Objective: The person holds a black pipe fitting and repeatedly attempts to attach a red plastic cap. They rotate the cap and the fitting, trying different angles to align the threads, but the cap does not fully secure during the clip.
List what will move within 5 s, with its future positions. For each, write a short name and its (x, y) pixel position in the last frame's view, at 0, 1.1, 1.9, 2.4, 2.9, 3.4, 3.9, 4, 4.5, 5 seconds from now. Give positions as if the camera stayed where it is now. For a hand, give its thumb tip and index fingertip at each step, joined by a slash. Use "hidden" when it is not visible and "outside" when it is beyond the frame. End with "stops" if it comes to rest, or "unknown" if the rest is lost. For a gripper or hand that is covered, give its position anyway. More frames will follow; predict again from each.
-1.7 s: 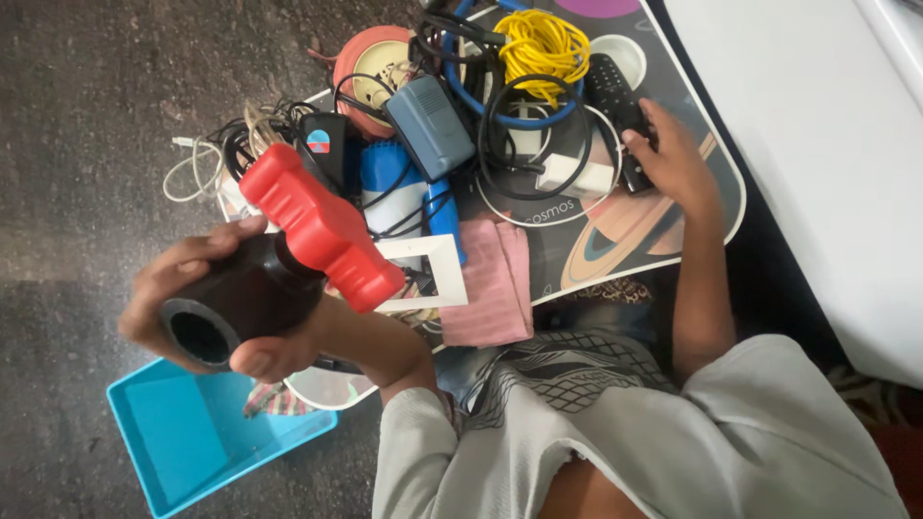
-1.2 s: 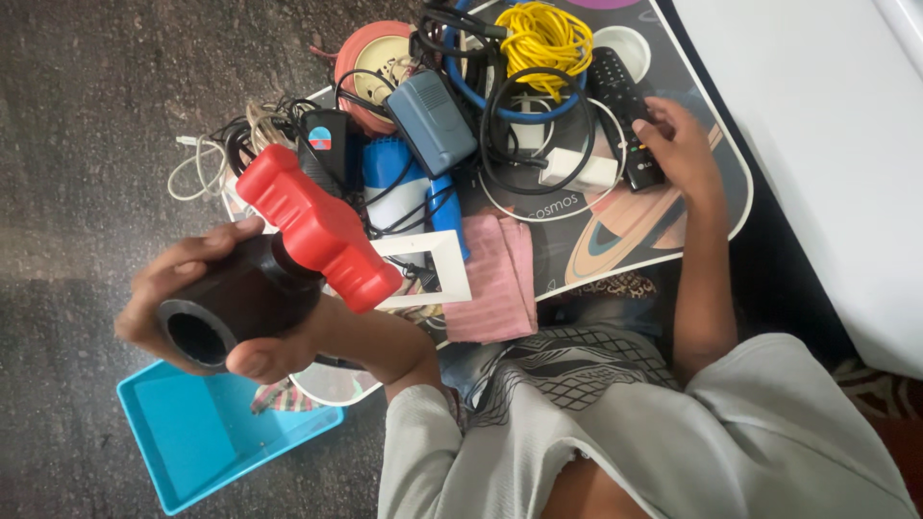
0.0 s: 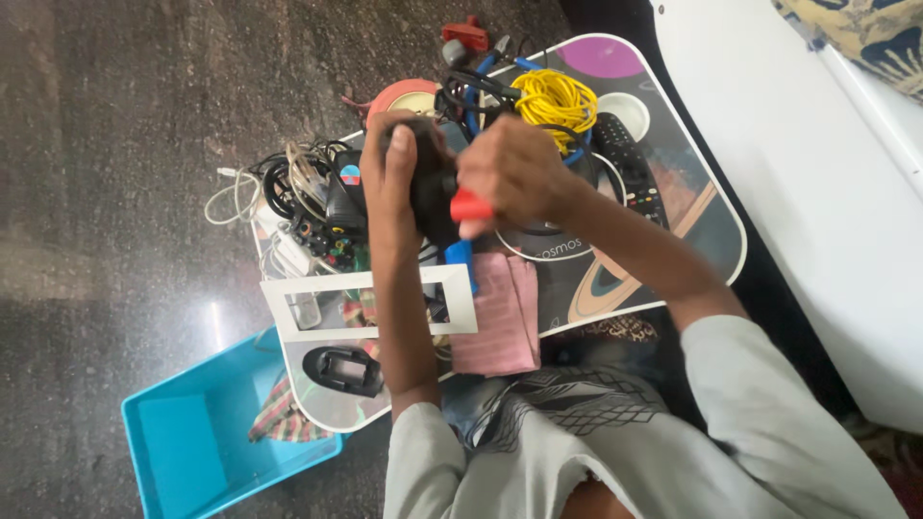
black pipe valve with red handle: (437, 187) (403, 147) (376, 135) (424, 115) (434, 150) (379, 154) (409, 198) (422, 203) (523, 178) (557, 186)
left hand: (403, 130)/(421, 123) (339, 113)/(385, 84) (325, 105)/(322, 84) (460, 117)/(392, 74) (469, 167)/(393, 133) (343, 194)/(290, 117) (349, 186)/(370, 100) (391, 226)/(383, 100) (527, 241)/(506, 127) (566, 252)/(528, 158)
right hand: (448, 236)/(455, 180) (453, 149)/(445, 86) (401, 150)/(385, 88) (428, 61)/(433, 111) (429, 107)/(421, 44) (422, 212)/(382, 83) (441, 306)/(413, 179) (473, 309)/(434, 178) (603, 249)/(555, 147) (636, 233)/(584, 146)

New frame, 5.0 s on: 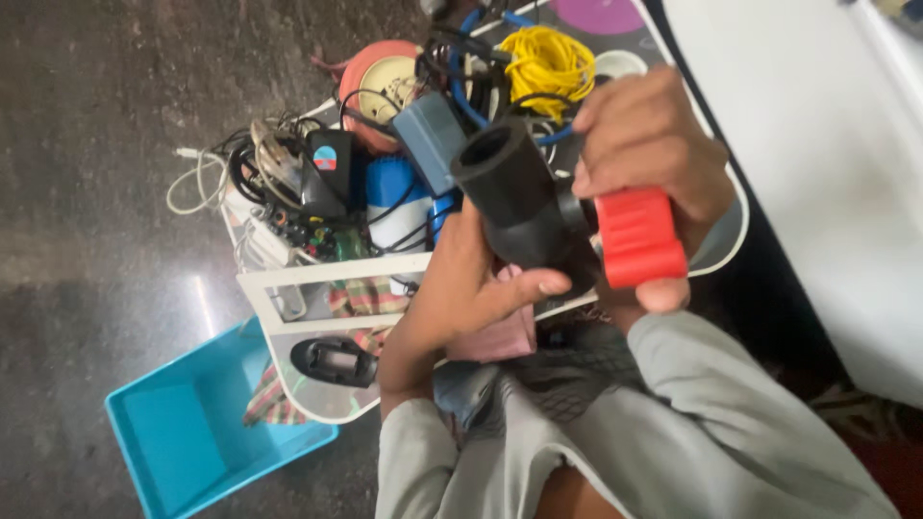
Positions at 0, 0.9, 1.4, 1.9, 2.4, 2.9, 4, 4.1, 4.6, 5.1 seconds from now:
black pipe valve with red handle: (554, 219) (559, 207) (561, 203) (560, 205) (559, 202) (563, 204) stops
left hand: (566, 286)/(518, 169) (578, 270)/(530, 169) (582, 265)/(542, 186) (578, 266)/(539, 190) (582, 263)/(544, 185) (585, 267)/(545, 186) (584, 265)/(543, 184) (583, 267)/(542, 184) (588, 263)/(543, 183) (590, 260)/(545, 183)
right hand: (655, 311)/(587, 179) (655, 296)/(591, 159) (635, 284)/(594, 160) (631, 292)/(580, 162) (635, 293)/(590, 150) (638, 299)/(602, 144) (642, 305)/(595, 162) (644, 306)/(596, 159) (631, 295)/(592, 158) (637, 294)/(596, 153)

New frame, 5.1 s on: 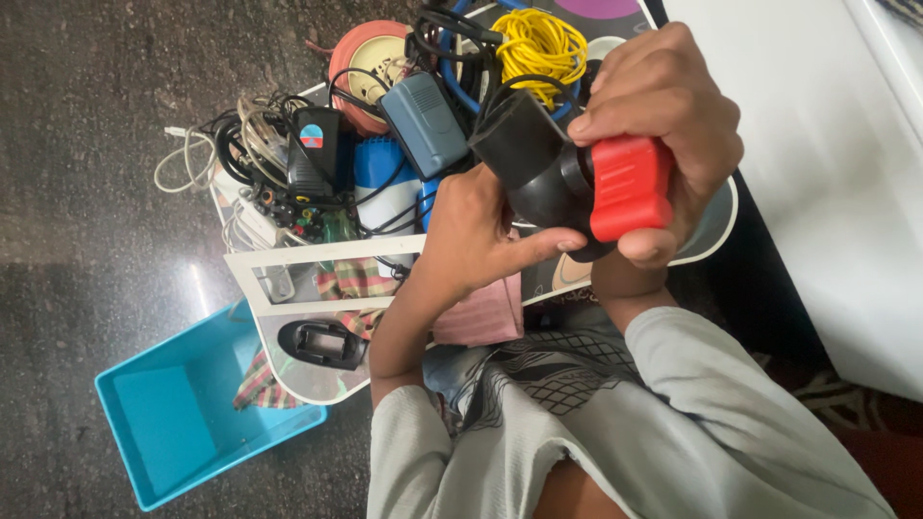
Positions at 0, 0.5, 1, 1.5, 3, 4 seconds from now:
black pipe valve with red handle: (558, 179) (558, 183) (540, 179) (488, 186) (406, 177) (425, 172)
left hand: (581, 242)/(538, 166) (580, 245)/(540, 171) (558, 242)/(517, 154) (502, 221)/(431, 131) (421, 200)/(352, 131) (418, 207)/(361, 127)
right hand: (626, 260)/(587, 125) (613, 271)/(584, 130) (634, 284)/(584, 153) (560, 322)/(543, 204) (484, 280)/(453, 179) (496, 286)/(463, 170)

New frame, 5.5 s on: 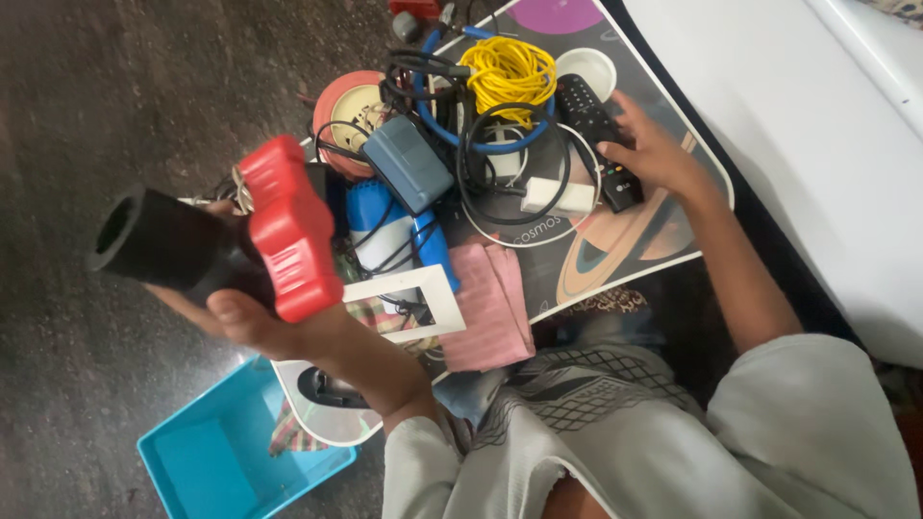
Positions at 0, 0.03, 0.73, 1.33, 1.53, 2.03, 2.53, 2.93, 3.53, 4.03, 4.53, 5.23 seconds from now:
black pipe valve with red handle: (239, 254) (244, 254) (368, 195) (380, 160) (367, 202) (352, 207) (344, 180) (341, 182) (349, 231) (346, 238) (345, 213) (340, 230)
left hand: (214, 299)/(131, 235) (219, 297)/(135, 233) (409, 224)/(282, 197) (403, 169)/(311, 148) (393, 225)/(303, 187) (360, 240)/(301, 187) (306, 187)/(306, 138) (310, 187)/(304, 133) (394, 252)/(351, 200) (390, 266)/(344, 204) (387, 240)/(340, 186) (374, 258)/(312, 186)
right hand: (593, 141)/(613, 73) (594, 137)/(617, 67) (409, 132)/(398, 106) (378, 100)/(378, 138) (386, 146)/(374, 143) (398, 178)/(388, 149) (381, 203)/(389, 152) (380, 198)/(386, 150) (393, 247)/(400, 201) (389, 252)/(394, 213) (388, 221)/(399, 186) (383, 252)/(373, 200)

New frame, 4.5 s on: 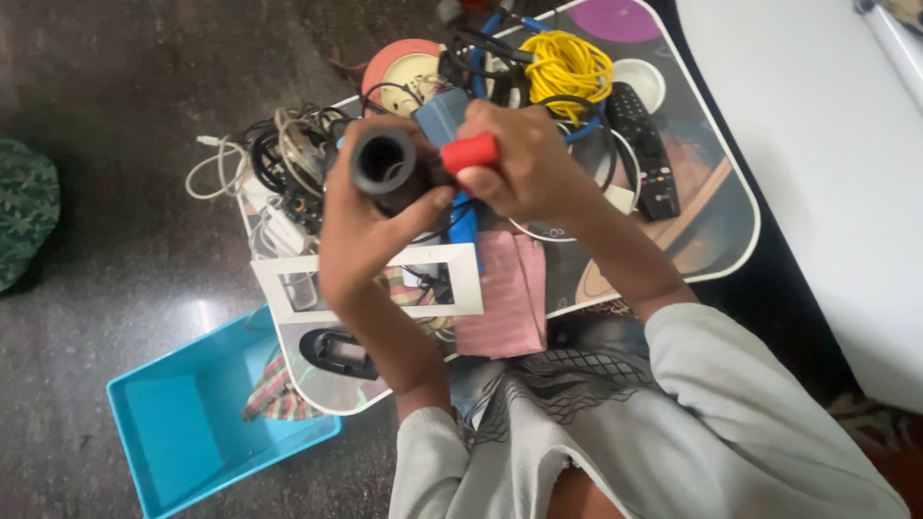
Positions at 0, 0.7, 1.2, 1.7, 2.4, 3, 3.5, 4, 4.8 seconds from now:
black pipe valve with red handle: (412, 164) (401, 182) (397, 155) (435, 99) (427, 109) (443, 118) (489, 129) (584, 145) (443, 83)
left hand: (450, 198)/(410, 137) (428, 217)/(384, 131) (415, 187)/(357, 109) (432, 128)/(396, 81) (406, 135)/(410, 66) (397, 139)/(427, 75) (491, 191)/(423, 82) (550, 188)/(615, 166) (456, 112)/(420, 64)
right hand: (458, 176)/(466, 147) (439, 212)/(439, 156) (452, 179)/(429, 135) (502, 124)/(465, 94) (480, 164)/(474, 160) (473, 161)/(455, 150) (521, 179)/(544, 115) (572, 75)/(533, 150) (468, 119)/(479, 28)

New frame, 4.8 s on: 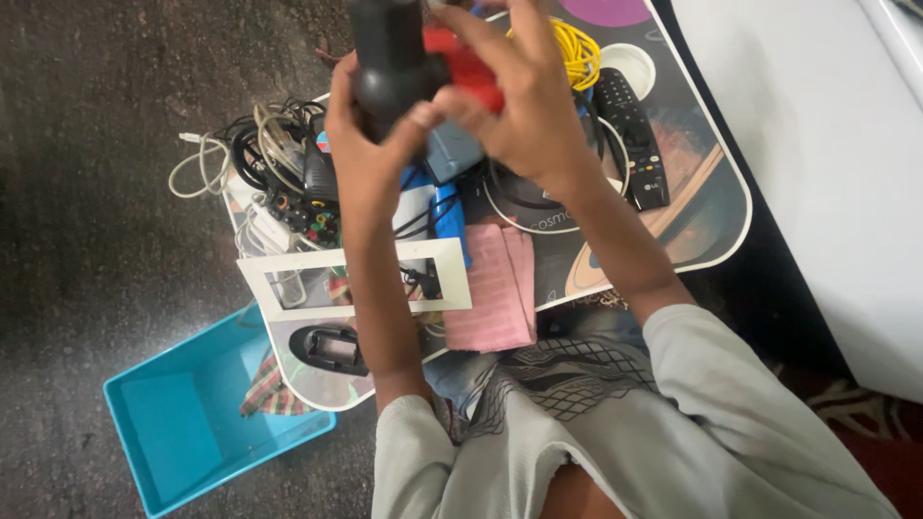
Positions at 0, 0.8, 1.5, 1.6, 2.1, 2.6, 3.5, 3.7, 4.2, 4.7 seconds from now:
black pipe valve with red handle: (412, 75) (449, 104) (464, 142) (464, 142) (476, 177) (490, 195) (470, 182) (475, 183) (462, 177) (454, 203)
left hand: (429, 105)/(390, 54) (445, 78)/(449, 72) (465, 136)/(446, 99) (469, 139)/(444, 100) (496, 194)/(437, 130) (512, 212)/(445, 135) (487, 194)/(417, 122) (492, 195)/(431, 128) (495, 191)/(407, 126) (469, 244)/(421, 166)
right hand: (437, 114)/(447, 16) (458, 147)/(483, 86) (504, 210)/(514, 129) (499, 190)/(519, 125) (510, 178)/(534, 166) (517, 208)/(538, 181) (556, 254)/(521, 161) (555, 258)/(532, 164) (551, 210)/(524, 153) (498, 143)/(473, 71)

